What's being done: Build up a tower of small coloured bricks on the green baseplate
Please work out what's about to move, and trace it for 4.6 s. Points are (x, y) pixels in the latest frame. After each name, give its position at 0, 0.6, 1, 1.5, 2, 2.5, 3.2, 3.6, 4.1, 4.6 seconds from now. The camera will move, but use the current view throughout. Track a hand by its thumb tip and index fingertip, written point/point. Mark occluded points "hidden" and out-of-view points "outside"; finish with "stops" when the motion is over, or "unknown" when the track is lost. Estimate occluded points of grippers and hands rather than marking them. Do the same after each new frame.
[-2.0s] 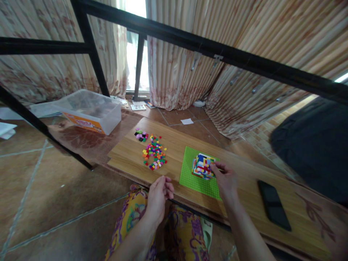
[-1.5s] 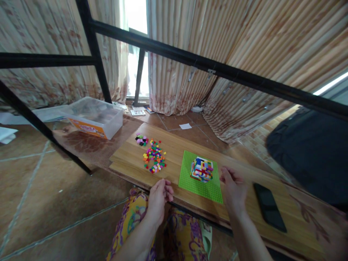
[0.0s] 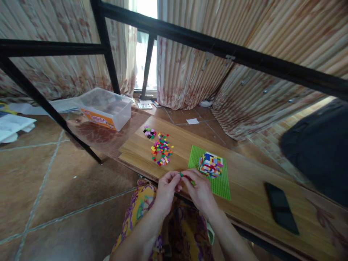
small dark green brick: (181, 175) (186, 179) (187, 181) stops
small lime green brick: (193, 183) (215, 184) (226, 173) (220, 166) (220, 165) (218, 164) (224, 165) (217, 162) (218, 164) (219, 164)
left hand: (182, 175)/(182, 177) (187, 179)/(183, 179) (189, 182)/(183, 181) (190, 182)/(184, 181) (189, 182)/(183, 180) (190, 182)/(183, 181) (191, 182)/(184, 181) (191, 181)/(184, 182) (190, 182)/(185, 183) (189, 182)/(186, 183)
right hand: (184, 177)/(180, 176) (216, 186)/(214, 183) (229, 177)/(223, 175) (222, 165)/(217, 166) (223, 166)/(218, 165) (220, 166)/(215, 164) (228, 168)/(220, 165) (220, 166)/(213, 162) (221, 167)/(217, 160) (223, 166)/(220, 161)

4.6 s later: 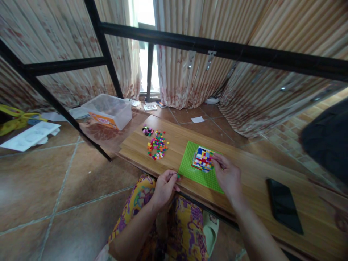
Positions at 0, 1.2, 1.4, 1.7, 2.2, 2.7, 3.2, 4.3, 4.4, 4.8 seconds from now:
small dark green brick: (179, 175) (180, 175) (179, 175) (179, 176) (179, 175) (182, 186) (194, 199) (211, 158) stops
left hand: (179, 174)/(178, 176) (179, 175)/(178, 176) (179, 174)/(178, 176) (179, 173)/(178, 176) (180, 173)/(178, 176) (184, 186)/(183, 184) (197, 197)/(192, 195) (185, 171)/(183, 160) (189, 167)/(186, 155) (199, 166)/(204, 151)
right hand: (213, 160)/(212, 155) (210, 156)/(209, 155) (210, 155)/(209, 154) (208, 154)/(207, 155) (207, 154)/(205, 154) (186, 190)/(183, 185) (197, 202)/(190, 202) (213, 159)/(210, 158) (214, 158)/(209, 157) (213, 159)/(207, 156)

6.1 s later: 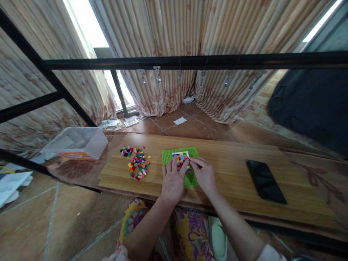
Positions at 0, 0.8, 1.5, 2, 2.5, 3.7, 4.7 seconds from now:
small purple brick: hidden hidden hidden hidden hidden (156, 194) (166, 206)
left hand: (180, 174)/(187, 160) (180, 173)/(187, 159) (180, 183)/(179, 161) (149, 186)/(150, 175) (137, 186)/(137, 174) (154, 197)/(159, 194) (167, 209)/(168, 208)
right hand: (190, 162)/(187, 159) (188, 157)/(188, 157) (194, 170)/(192, 164) (201, 185)/(202, 177) (150, 181)/(148, 176) (159, 196)/(156, 196) (201, 179)/(199, 178)

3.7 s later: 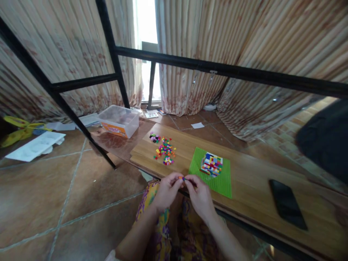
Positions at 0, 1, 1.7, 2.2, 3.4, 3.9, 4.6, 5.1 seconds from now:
small purple brick: (184, 178) (191, 191) (192, 191) (193, 191) (187, 191) (185, 189) (186, 189) (188, 189)
small orange brick: (181, 178) hidden (189, 190) (189, 189) hidden hidden hidden hidden
small green brick: hidden (225, 175) (220, 165) (219, 165) hidden hidden hidden hidden
small red brick: hidden hidden hidden hidden hidden (172, 161) (176, 157) (219, 171)
left hand: (183, 180)/(185, 179) (193, 193)/(191, 194) (194, 191)/(192, 192) (195, 192)/(193, 194) (189, 189)/(189, 194) (186, 186)/(187, 191) (186, 187)/(188, 192) (190, 187)/(190, 192)
right hand: (186, 181)/(183, 180) (229, 178)/(223, 177) (222, 167)/(220, 166) (221, 166)/(222, 166) (180, 165)/(177, 165) (173, 160)/(170, 162) (178, 158)/(175, 159) (221, 176)/(217, 172)

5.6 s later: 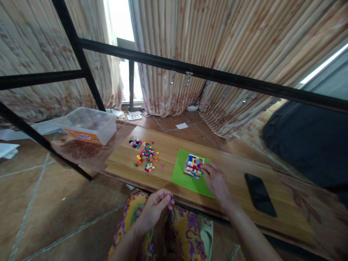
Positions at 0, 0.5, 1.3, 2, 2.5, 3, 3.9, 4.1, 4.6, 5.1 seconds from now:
small purple brick: (172, 197) (171, 198) (171, 199) (171, 198) (172, 198) (172, 198) (172, 200) (175, 199) (184, 201) (195, 203)
small orange brick: hidden hidden hidden hidden hidden hidden (169, 196) (172, 195) (181, 197) (188, 201)
left hand: (172, 196)/(173, 201) (172, 196)/(173, 201) (172, 197)/(173, 201) (173, 197)/(173, 201) (173, 197)/(173, 201) (174, 198)/(174, 202) (173, 198)/(173, 198) (176, 198)/(177, 196) (184, 200)/(185, 200) (190, 201)/(188, 202)
right hand: (202, 168)/(198, 170) (202, 168)/(200, 170) (202, 174)/(198, 172) (203, 169)/(201, 168) (202, 161)/(202, 160) (201, 161)/(200, 162) (200, 180)/(196, 179) (183, 198)/(179, 192) (182, 201)/(178, 198) (197, 206)/(194, 199)

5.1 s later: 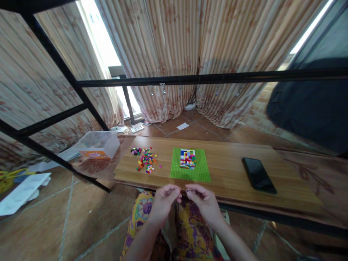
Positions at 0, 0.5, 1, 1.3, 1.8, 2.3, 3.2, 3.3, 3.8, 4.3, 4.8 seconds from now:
small purple brick: (186, 191) (207, 180) (206, 174) (207, 175) (207, 177) (208, 175) (186, 158) (186, 157) hidden hidden hidden
small orange brick: (180, 190) (185, 159) (189, 154) (189, 153) (189, 151) (189, 153) (185, 154) (185, 154) hidden hidden hidden
left hand: (181, 189)/(181, 191) (185, 163)/(188, 163) (190, 158)/(192, 160) (190, 159)/(193, 159) (191, 159)/(193, 159) (190, 162)/(194, 160) (181, 166)/(184, 159) (181, 167)/(185, 158) (186, 167)/(189, 159) (187, 168)/(189, 159) (171, 173)/(173, 162)
right hand: (188, 193)/(186, 188) (207, 179)/(206, 178) (206, 173)/(205, 173) (206, 174)/(205, 174) (206, 177)/(205, 177) (207, 176)/(206, 174) (191, 158)/(187, 158) (190, 159)/(187, 158) (191, 159)/(190, 156) (191, 157)/(192, 155) (197, 157)/(197, 155)

